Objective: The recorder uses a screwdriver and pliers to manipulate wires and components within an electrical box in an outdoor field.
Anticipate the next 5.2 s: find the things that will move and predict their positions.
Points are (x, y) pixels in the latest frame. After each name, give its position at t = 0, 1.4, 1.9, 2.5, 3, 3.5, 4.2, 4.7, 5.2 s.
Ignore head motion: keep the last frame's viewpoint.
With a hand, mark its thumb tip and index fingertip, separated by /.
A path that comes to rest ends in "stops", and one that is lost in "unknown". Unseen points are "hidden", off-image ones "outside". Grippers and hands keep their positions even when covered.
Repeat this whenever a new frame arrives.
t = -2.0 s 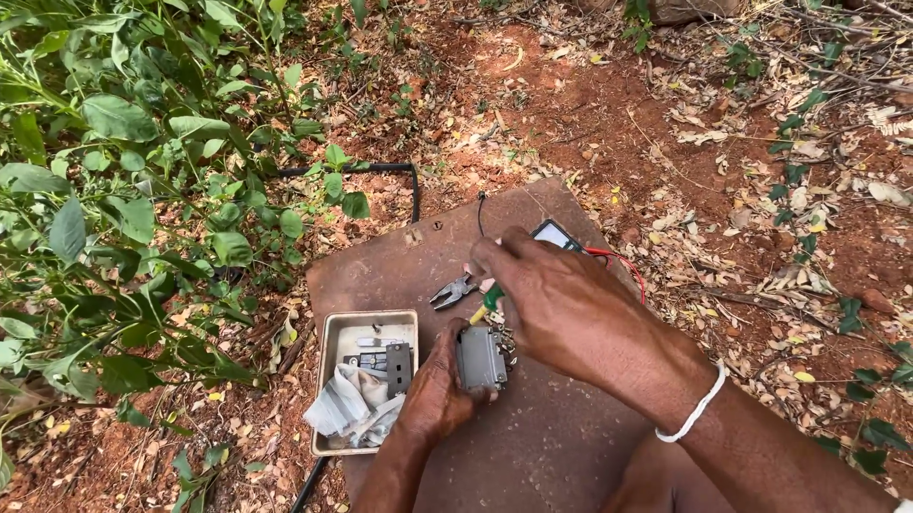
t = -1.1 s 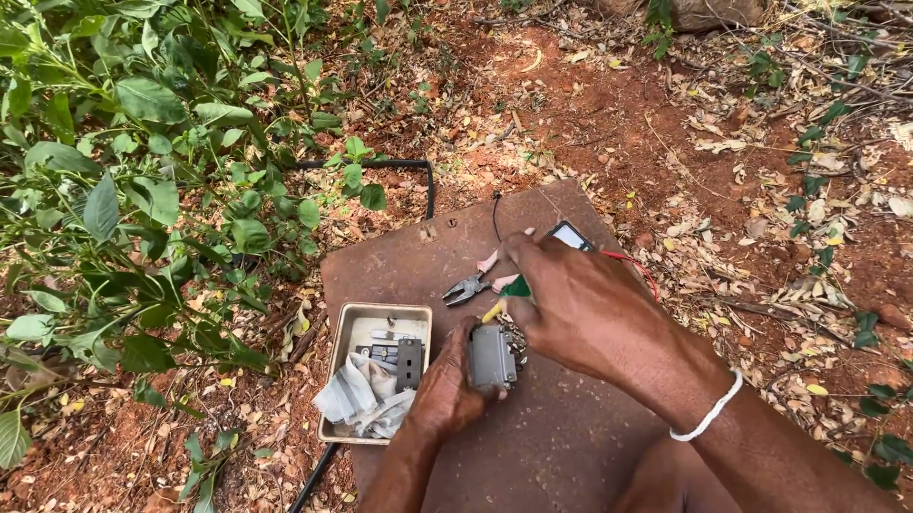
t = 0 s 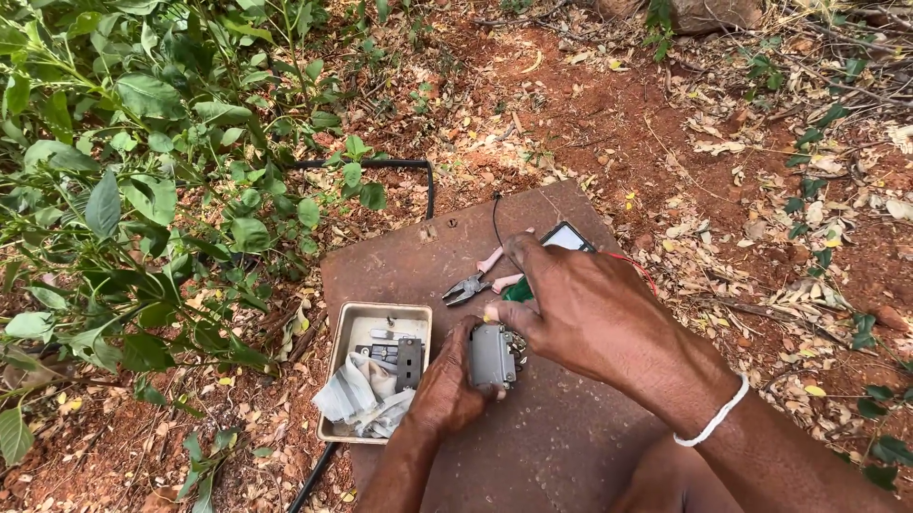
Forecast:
green-handled screwdriver with yellow shaft: (511, 296) (546, 296) (547, 296) (549, 301) (534, 315) stops
left hand: (505, 396)/(475, 316) (507, 406)/(509, 325) (510, 405)/(507, 321) (510, 402)/(495, 316) (509, 400)/(497, 317) (512, 402)/(502, 319) (506, 399)/(504, 319) (508, 397)/(503, 317) (508, 396)/(497, 314)
right hand: (509, 305)/(516, 261) (548, 291)/(565, 270) (552, 287)/(567, 269) (541, 273)/(549, 306) (550, 252)/(564, 303) (534, 292)/(559, 284) (553, 302)/(582, 308) (565, 295)/(578, 300) (560, 313)/(532, 289)

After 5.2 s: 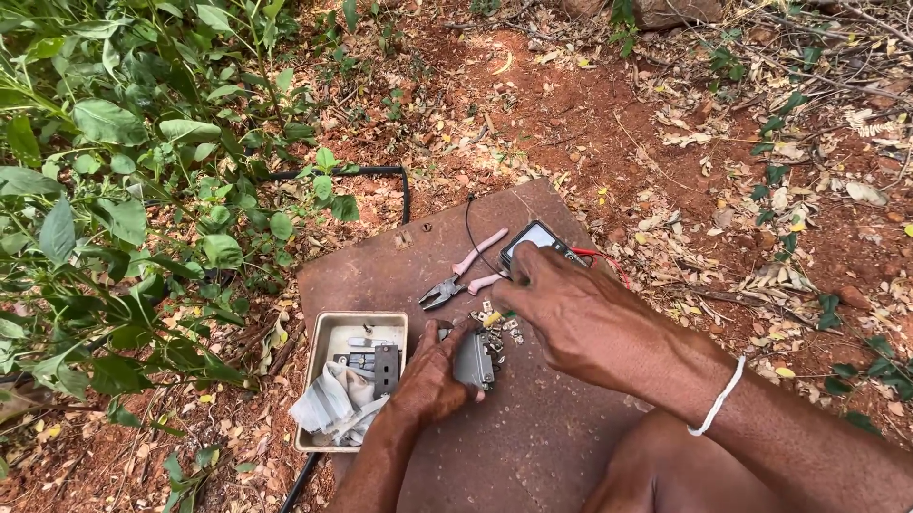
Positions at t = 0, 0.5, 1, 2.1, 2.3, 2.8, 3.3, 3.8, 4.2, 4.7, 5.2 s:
green-handled screwdriver with yellow shaft: (502, 313) (509, 311) (515, 311) (516, 308) (518, 310) (521, 309) (531, 303) (539, 305) (540, 302) (509, 309) (492, 324)
gray electrical switch block: (472, 359) (472, 359) (471, 358) (470, 358) (471, 356) (470, 357) (471, 353) (478, 352) (476, 349) (467, 338) (467, 335)
left hand: (487, 402)/(472, 318) (484, 406)/(477, 324) (488, 401)/(477, 322) (485, 402)/(458, 319) (489, 398)/(454, 315) (481, 398)/(453, 315) (478, 394)/(447, 315) (486, 399)/(457, 309) (470, 386)/(461, 306) (440, 361)/(464, 306) (465, 368)/(456, 300)
right hand: (525, 317)/(497, 294) (518, 308)/(544, 299) (517, 306)/(542, 289) (526, 302)/(542, 301) (525, 312)/(542, 290) (515, 305)/(539, 275) (527, 323)/(547, 290) (530, 325)/(539, 275) (566, 310)/(544, 276) (525, 312)/(525, 286) (495, 320)/(514, 304)

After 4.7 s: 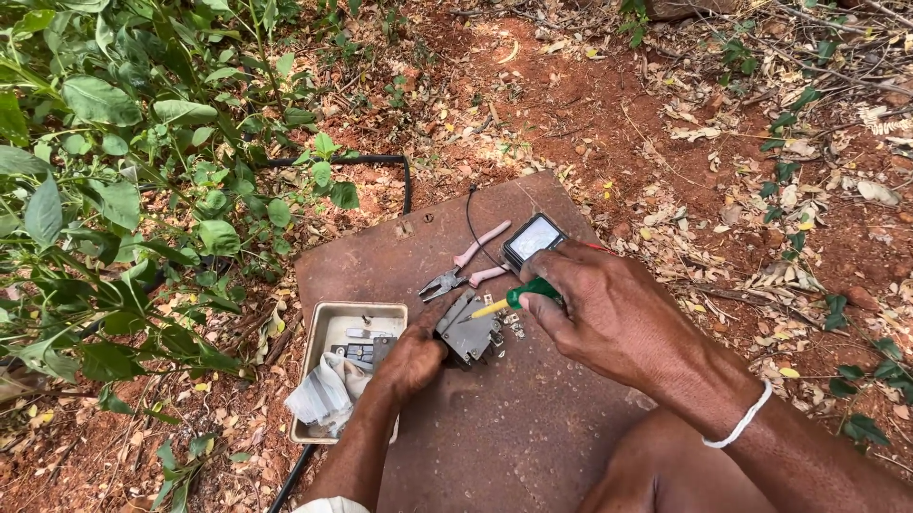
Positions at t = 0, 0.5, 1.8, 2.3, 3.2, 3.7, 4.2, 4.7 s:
green-handled screwdriver with yellow shaft: (512, 299) (495, 314) (487, 315) (477, 328) (447, 322) (463, 318) (469, 321) (469, 321)
left hand: (440, 350)/(466, 295) (465, 358)/(458, 289) stops
right hand: (528, 303)/(530, 277) (498, 310)/(518, 294) (486, 307)/(499, 292) (504, 274)/(482, 306) (468, 333)/(426, 290) (480, 307)/(492, 285) (472, 323)/(494, 288) (482, 326)/(496, 283)

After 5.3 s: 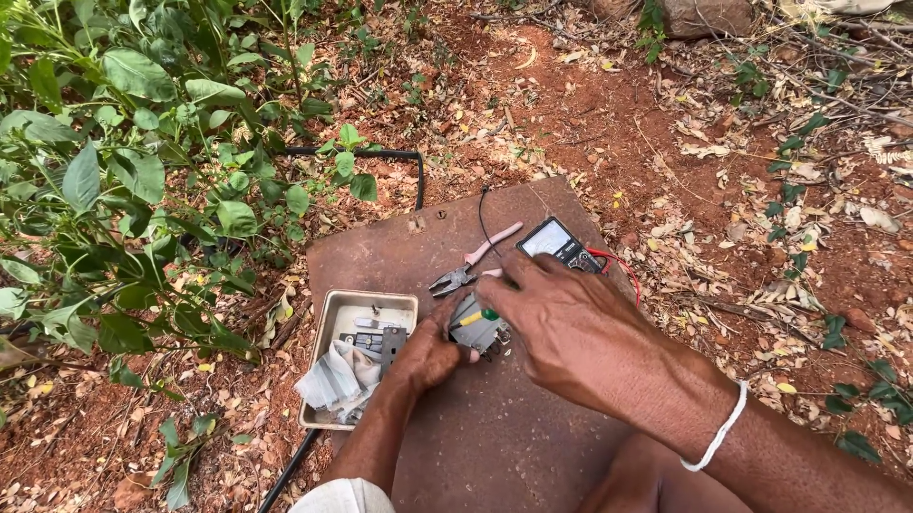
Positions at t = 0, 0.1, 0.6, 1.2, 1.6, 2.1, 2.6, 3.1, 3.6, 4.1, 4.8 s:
green-handled screwdriver with yellow shaft: (485, 313) (491, 312) (488, 314) (485, 314) (494, 320) (495, 316) (492, 313) (494, 314) (497, 314) (511, 333) (511, 332)
right hand: (512, 317)/(510, 300) (512, 334)/(486, 284) (519, 334)/(491, 297) (506, 334)/(477, 290) (505, 326)/(519, 301) (487, 335)/(495, 273) (504, 337)/(489, 277) (536, 340)/(486, 290) (516, 328)/(503, 303) (518, 330)/(545, 323) (519, 328)/(543, 321)

